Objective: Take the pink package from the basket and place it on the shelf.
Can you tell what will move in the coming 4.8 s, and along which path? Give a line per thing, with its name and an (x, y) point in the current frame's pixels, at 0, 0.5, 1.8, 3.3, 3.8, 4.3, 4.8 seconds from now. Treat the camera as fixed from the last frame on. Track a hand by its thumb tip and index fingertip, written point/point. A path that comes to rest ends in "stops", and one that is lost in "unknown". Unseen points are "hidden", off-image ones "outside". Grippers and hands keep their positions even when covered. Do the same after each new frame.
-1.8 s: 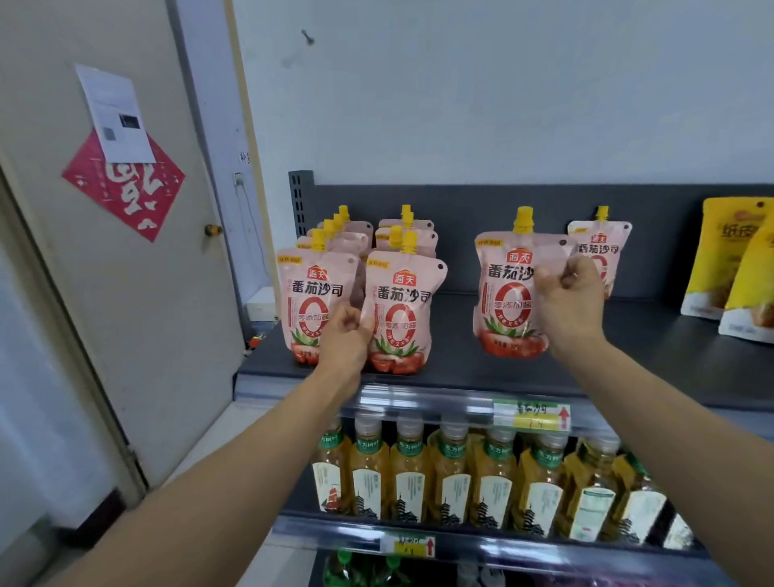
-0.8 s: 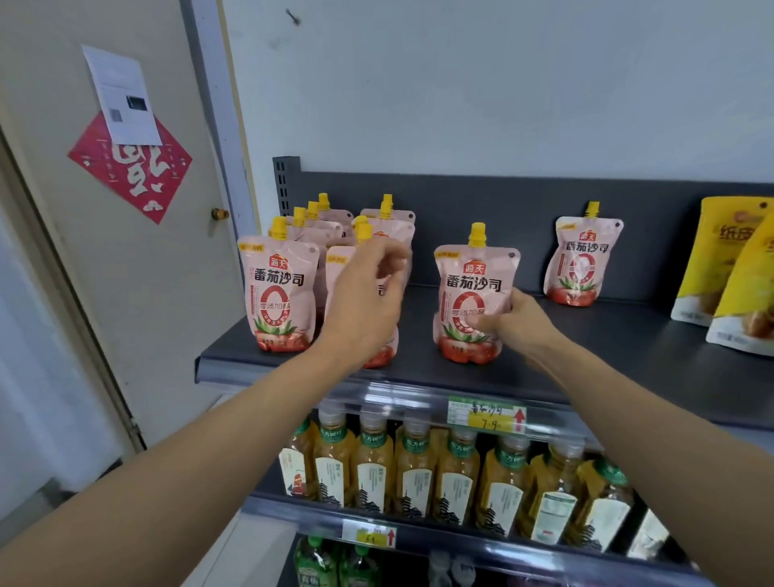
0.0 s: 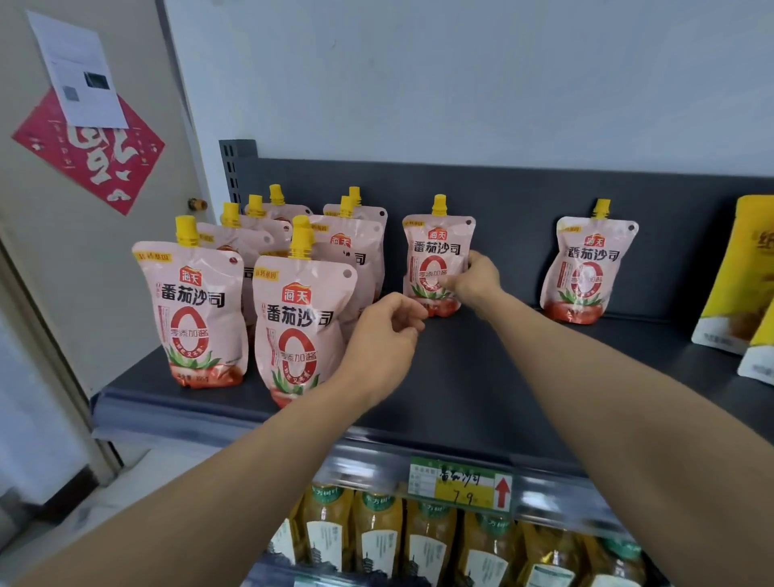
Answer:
pink ketchup pouch: (437, 264) (441, 238) stops
pink ketchup pouch: hidden hidden outside outside outside (482, 430) (471, 344)
pink ketchup pouch: hidden hidden hidden outside outside (730, 466) (613, 341)
left hand: (410, 326)/(429, 314) (422, 332)/(443, 318) outside outside outside (460, 383)/(461, 355) (453, 325)/(451, 309)
right hand: (438, 280)/(446, 263) (470, 286)/(482, 271) outside outside outside (760, 299)/outside (613, 270)/(613, 277)

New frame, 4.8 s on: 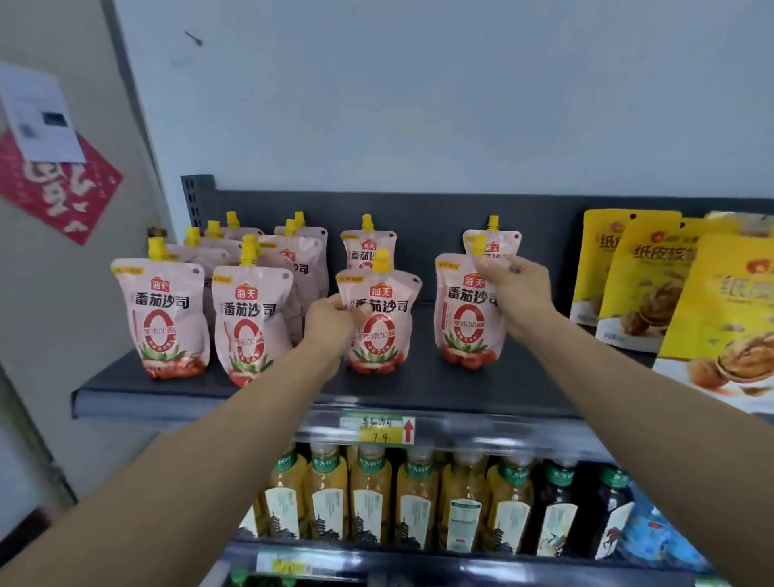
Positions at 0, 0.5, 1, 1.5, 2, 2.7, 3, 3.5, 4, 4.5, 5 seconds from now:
pink ketchup pouch: (379, 321) (374, 313) (366, 299) (361, 296) (358, 292) (364, 286) (359, 262) stops
pink ketchup pouch: (470, 310) (467, 309) (438, 280) (429, 270) stops
left hand: (368, 309)/(369, 299) (376, 352)/(371, 314) (370, 328)/(358, 294) (364, 324)/(353, 291) (359, 319)/(346, 294) (360, 317)/(342, 293) (377, 360)/(390, 340) outside outside outside outside
right hand: (475, 263)/(475, 268) (462, 337)/(458, 312) (431, 300)/(443, 283) (429, 289)/(446, 277) (452, 296)/(463, 283) (418, 305)/(420, 299) (410, 384)/(412, 383) outside outside outside outside

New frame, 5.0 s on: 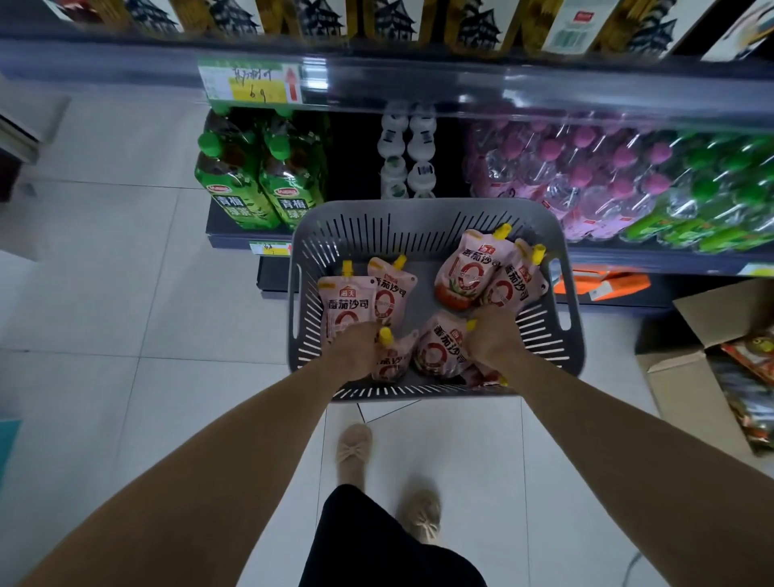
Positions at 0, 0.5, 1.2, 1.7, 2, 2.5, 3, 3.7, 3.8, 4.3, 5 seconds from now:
pink ketchup pouch: (392, 356) (385, 341) (429, 170) hidden hidden hidden hidden hidden hidden hidden hidden
left hand: (383, 343)/(385, 342) (371, 334)/(368, 328) (412, 92)/(390, 67) unknown
right hand: (471, 338)/(472, 326) (458, 323)/(469, 337) outside unknown

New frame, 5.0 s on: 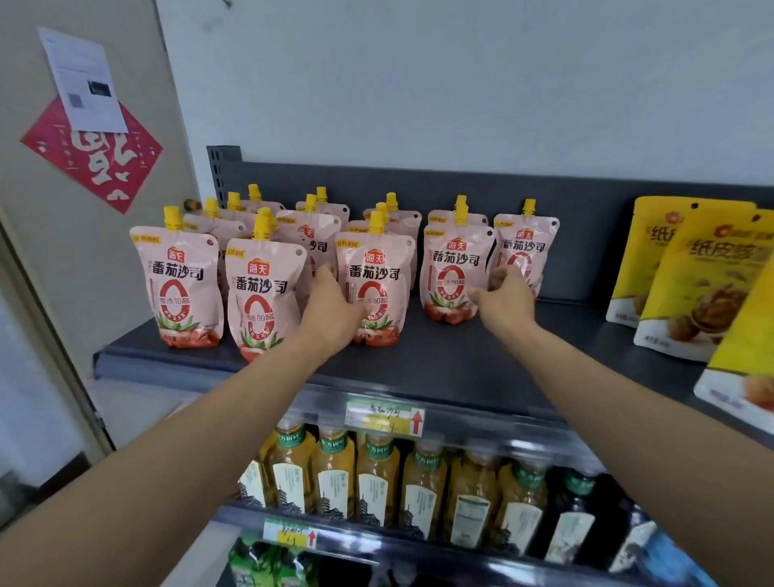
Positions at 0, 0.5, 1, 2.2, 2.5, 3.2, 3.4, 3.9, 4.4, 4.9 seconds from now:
pink ketchup pouch: (375, 288) (386, 270) stops
pink ketchup pouch: (455, 272) (451, 256) stops
pink ketchup pouch: outside outside outside outside outside outside outside outside outside (358, 419)
pink ketchup pouch: outside outside outside outside outside outside outside outside (470, 574) (539, 388)
left hand: (370, 304)/(343, 270) (402, 401)/(415, 384) outside outside outside outside outside outside (367, 582)/(363, 581) (341, 383)/(344, 375)
right hand: (472, 290)/(490, 272) (459, 420)/(454, 407) outside outside outside outside outside outside (478, 541)/(477, 537) (573, 327)/(566, 328)

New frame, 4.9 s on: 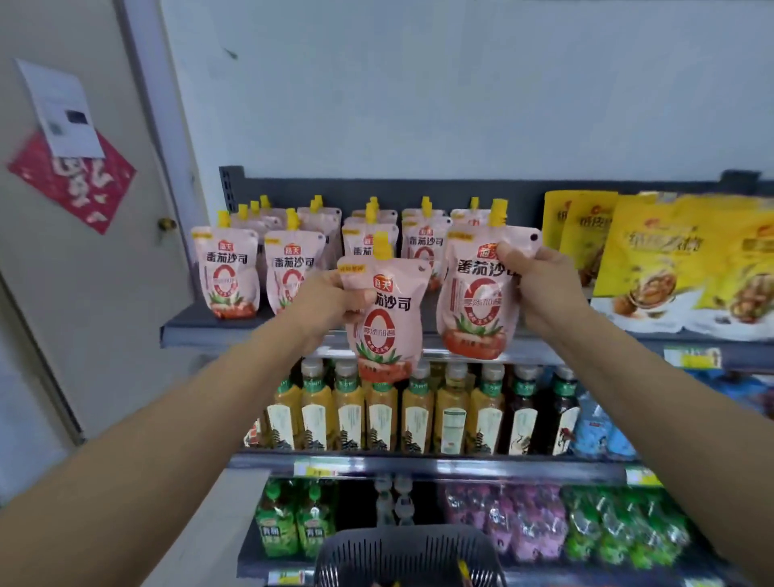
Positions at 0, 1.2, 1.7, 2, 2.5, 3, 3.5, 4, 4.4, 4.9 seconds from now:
pink ketchup pouch: (385, 318) (360, 278) stops
pink ketchup pouch: (484, 292) (451, 268) (428, 266) (426, 267) (426, 245) stops
left hand: (374, 296)/(378, 288) (347, 262)/(351, 253) (353, 252)/(339, 228) (354, 232)/(341, 208) (376, 236)/(386, 221) (404, 421)/(408, 416) (381, 550)/(386, 549) outside outside outside
right hand: (495, 249)/(491, 248) (455, 230)/(454, 230) (430, 236)/(429, 234) (427, 246)/(428, 239) (443, 256)/(453, 247) (428, 376)/(426, 376) (453, 555)/(460, 566) outside outside (464, 586)/outside

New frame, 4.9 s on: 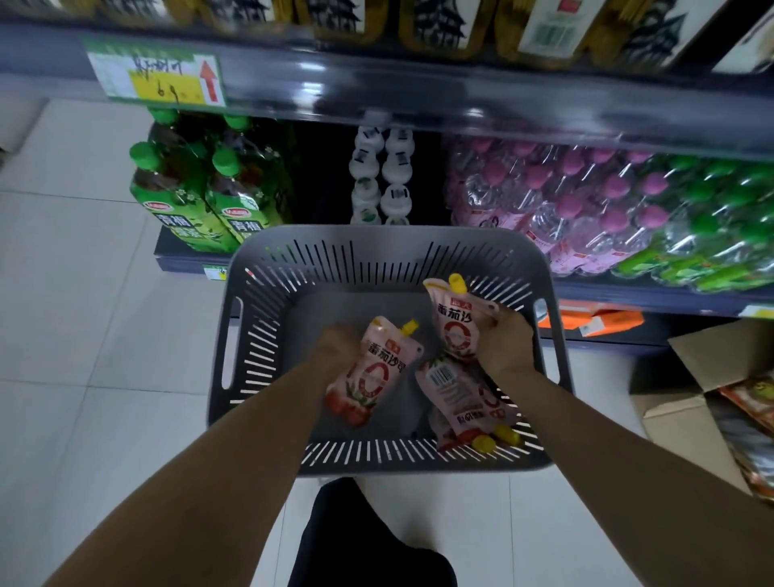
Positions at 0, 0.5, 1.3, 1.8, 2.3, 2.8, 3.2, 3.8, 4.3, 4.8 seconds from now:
pink ketchup pouch: (375, 370) (363, 307) hidden hidden hidden hidden hidden hidden hidden hidden
pink ketchup pouch: (460, 320) (547, 296) hidden hidden hidden hidden hidden hidden hidden hidden
left hand: (357, 328)/(355, 342) (328, 263)/(335, 271) unknown
right hand: (480, 309)/(472, 313) (584, 267)/(592, 288) unknown

